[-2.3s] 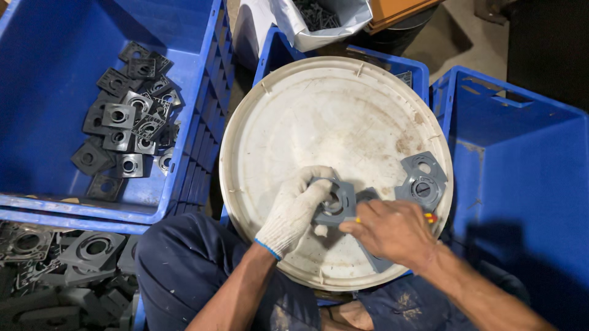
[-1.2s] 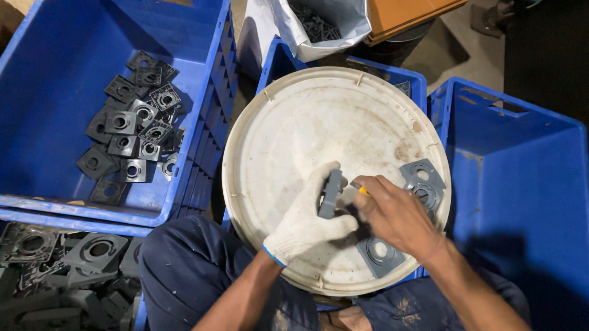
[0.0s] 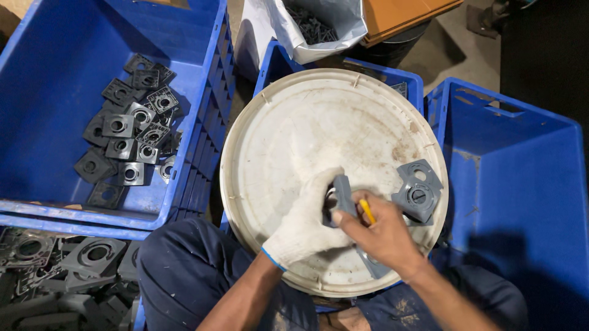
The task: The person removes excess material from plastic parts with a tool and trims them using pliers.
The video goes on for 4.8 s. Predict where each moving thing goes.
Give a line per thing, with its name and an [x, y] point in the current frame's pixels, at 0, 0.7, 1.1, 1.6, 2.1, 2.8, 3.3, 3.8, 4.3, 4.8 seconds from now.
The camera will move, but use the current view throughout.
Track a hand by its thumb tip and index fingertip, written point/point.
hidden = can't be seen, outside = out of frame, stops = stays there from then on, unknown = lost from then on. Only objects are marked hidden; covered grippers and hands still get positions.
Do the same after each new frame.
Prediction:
yellow utility knife: [367, 212] [352, 193] [356, 200] [362, 218] [371, 198] [403, 194] [371, 198] [372, 201] [382, 230] [352, 232]
gray square plastic part with round hole: [341, 200] [334, 207] [338, 211] [343, 209] [329, 203] [236, 137] [148, 115] stops
gray square plastic part with round hole: [361, 216] [361, 216] [361, 216] [361, 216] [361, 216] [361, 216] [358, 203] [330, 209] [335, 211] [334, 213]
left hand: [350, 235]/[336, 172] [353, 249]/[343, 184] [356, 261]/[345, 181] [354, 260]/[344, 178] [319, 184]/[323, 176] [218, 154]/[246, 138] [350, 246]/[341, 177] [358, 244]/[343, 174] [352, 241]/[340, 179] [354, 256]/[341, 181]
right hand: [336, 216]/[343, 211] [358, 196]/[353, 194] [366, 209]/[357, 201] [342, 217]/[344, 225] [365, 205]/[366, 196] [380, 193]/[393, 200] [353, 210]/[366, 186] [361, 208]/[364, 188] [341, 230]/[357, 228] [364, 240]/[355, 228]

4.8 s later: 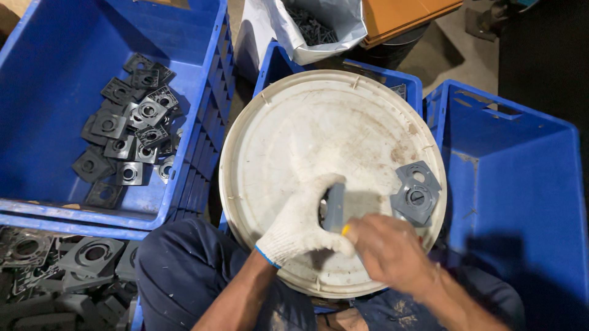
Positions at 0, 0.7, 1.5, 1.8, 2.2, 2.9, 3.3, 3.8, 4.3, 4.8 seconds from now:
yellow utility knife: [350, 230] [353, 215] [371, 222] [367, 197] [378, 216] [387, 196] [372, 188] [378, 217] [392, 220] [393, 213]
gray square plastic part with round hole: [333, 208] [337, 211] [339, 212] [332, 201] [341, 208] [345, 209] [327, 198] [327, 199] [143, 126] [93, 181]
gray square plastic part with round hole: [375, 251] [375, 251] [375, 251] [375, 251] [375, 251] [375, 251] [375, 251] [375, 251] [375, 251] [373, 199]
left hand: [352, 253]/[339, 179] [351, 263]/[351, 187] [356, 241]/[342, 175] [352, 233]/[337, 171] [346, 235]/[341, 179] [339, 209]/[335, 181] [312, 177]/[316, 169] [312, 183]/[312, 174] [239, 150]/[257, 140] [369, 256]/[349, 182]
right hand: [362, 238]/[353, 226] [356, 219]/[352, 213] [349, 201]/[350, 215] [363, 203]/[363, 194] [324, 232]/[357, 208] [355, 205]/[362, 208] [353, 196]/[369, 183] [326, 227]/[357, 208] [377, 227]/[389, 217] [361, 212]/[368, 203]

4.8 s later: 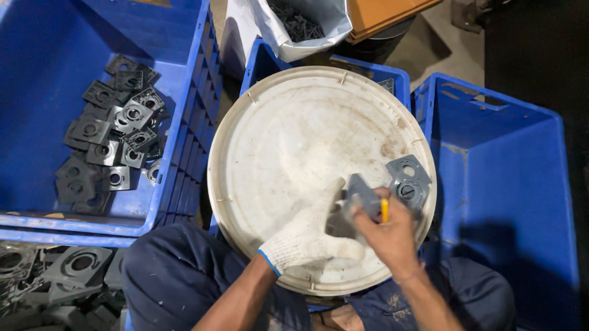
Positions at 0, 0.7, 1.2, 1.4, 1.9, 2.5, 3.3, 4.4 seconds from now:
yellow utility knife: [385, 211] [353, 204] [373, 220] [370, 224] [374, 213] [365, 215] [351, 195] [365, 242]
gray square plastic part with round hole: [361, 200] [324, 212] [334, 214] [328, 208] [329, 211] [338, 204] [332, 214] [328, 207]
left hand: [361, 255]/[340, 181] [341, 241]/[335, 179] [338, 240]/[336, 185] [338, 231]/[327, 179] [339, 238]/[331, 181] [346, 244]/[329, 172] [354, 255]/[340, 182] [348, 254]/[330, 176]
right hand: [352, 210]/[359, 201] [327, 231]/[353, 202] [325, 230]/[354, 210] [327, 224]/[353, 220] [324, 228]/[355, 206] [339, 218]/[345, 213] [357, 200]/[353, 196] [350, 252]/[340, 236]

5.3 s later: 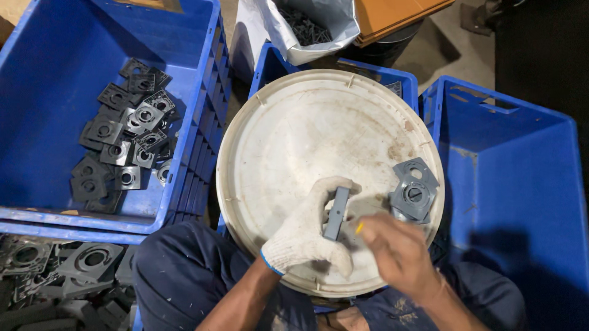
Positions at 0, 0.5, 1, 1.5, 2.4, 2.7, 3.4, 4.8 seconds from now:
yellow utility knife: [362, 228] [343, 240] [372, 236] [387, 220] [420, 175] [365, 207] [378, 217] [363, 197]
gray square plastic part with round hole: [336, 213] [334, 213] [336, 212] [329, 219] [153, 150] [137, 188] stops
gray square plastic part with round hole: [416, 174] [416, 174] [416, 174] [416, 174] [404, 175] [348, 200] [332, 211] [341, 215]
gray square plastic part with round hole: [414, 194] [414, 194] [414, 194] [414, 194] [400, 193] [310, 255] stops
left hand: [354, 278]/[349, 187] [352, 273]/[350, 185] [327, 196]/[325, 174] [324, 194]/[327, 193] [286, 165]/[283, 150] [345, 218]/[325, 174] [354, 244]/[336, 171] [359, 260]/[346, 185]
right hand: [366, 233]/[356, 224] [353, 237]/[346, 228] [362, 208]/[355, 218] [343, 246]/[360, 211] [395, 173]/[415, 174] [342, 207]/[350, 205] [352, 216]/[355, 210] [370, 203]/[364, 199]

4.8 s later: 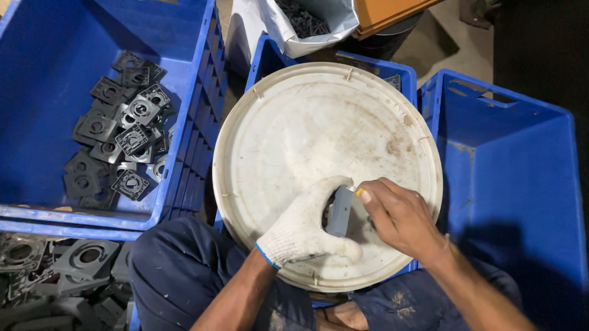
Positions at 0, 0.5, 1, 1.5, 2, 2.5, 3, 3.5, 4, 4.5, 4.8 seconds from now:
yellow utility knife: [361, 192] [360, 197] [361, 192] [364, 226] [376, 221] [376, 202] [371, 208] [346, 206] [368, 209] [381, 193] [373, 180]
gray square plastic part with round hole: [339, 211] [339, 209] [340, 212] [333, 199] [342, 208] [330, 198] [333, 201] [327, 192] [327, 197] [346, 220] [325, 193]
left hand: [357, 255]/[344, 180] [353, 258]/[342, 179] [352, 265]/[352, 186] [349, 231]/[338, 168] [360, 238]/[341, 168] [343, 225]/[328, 170] [340, 222]/[331, 175] [334, 211]/[319, 166] [334, 221]/[323, 173] [334, 210]/[341, 186] [315, 181]/[316, 163]
right hand: [368, 198]/[361, 194] [369, 208]/[359, 198] [365, 192]/[361, 190] [348, 241]/[349, 219] [358, 196]/[358, 214] [330, 221]/[351, 187] [320, 223]/[352, 202] [322, 210]/[348, 205] [320, 212]/[348, 205] [359, 209]/[357, 207] [355, 189]/[367, 172]

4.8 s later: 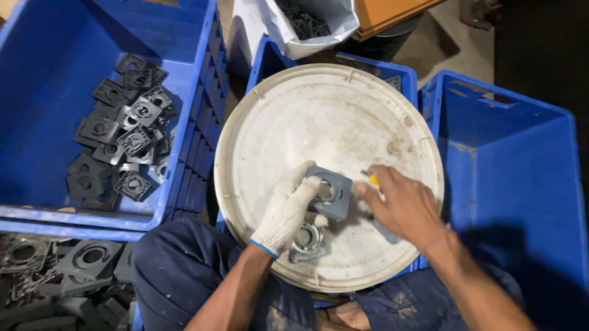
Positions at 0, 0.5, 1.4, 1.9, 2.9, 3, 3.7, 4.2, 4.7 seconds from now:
yellow utility knife: [375, 180] [383, 210] [353, 199] [372, 205] [371, 217] [355, 209] [351, 218] [358, 228] [358, 190]
gray square plastic part with round hole: [327, 192] [328, 196] [98, 116] stops
gray square plastic part with round hole: [306, 240] [306, 240] [328, 205] [330, 203] [338, 208] [340, 207] [335, 202] stops
left hand: [317, 181]/[318, 163] [318, 187]/[315, 169] [338, 211]/[306, 165] [354, 241]/[341, 173] [342, 228]/[337, 183] [341, 227]/[337, 182] [342, 225]/[332, 177] [327, 200]/[321, 167] [357, 246]/[342, 175]
right hand: [356, 189]/[369, 173] [329, 226]/[359, 201] [334, 205]/[350, 195] [359, 203]/[356, 203] [327, 227]/[356, 209] [328, 226]/[356, 209] [329, 219]/[354, 220] [343, 233]/[345, 210] [363, 194]/[359, 190]

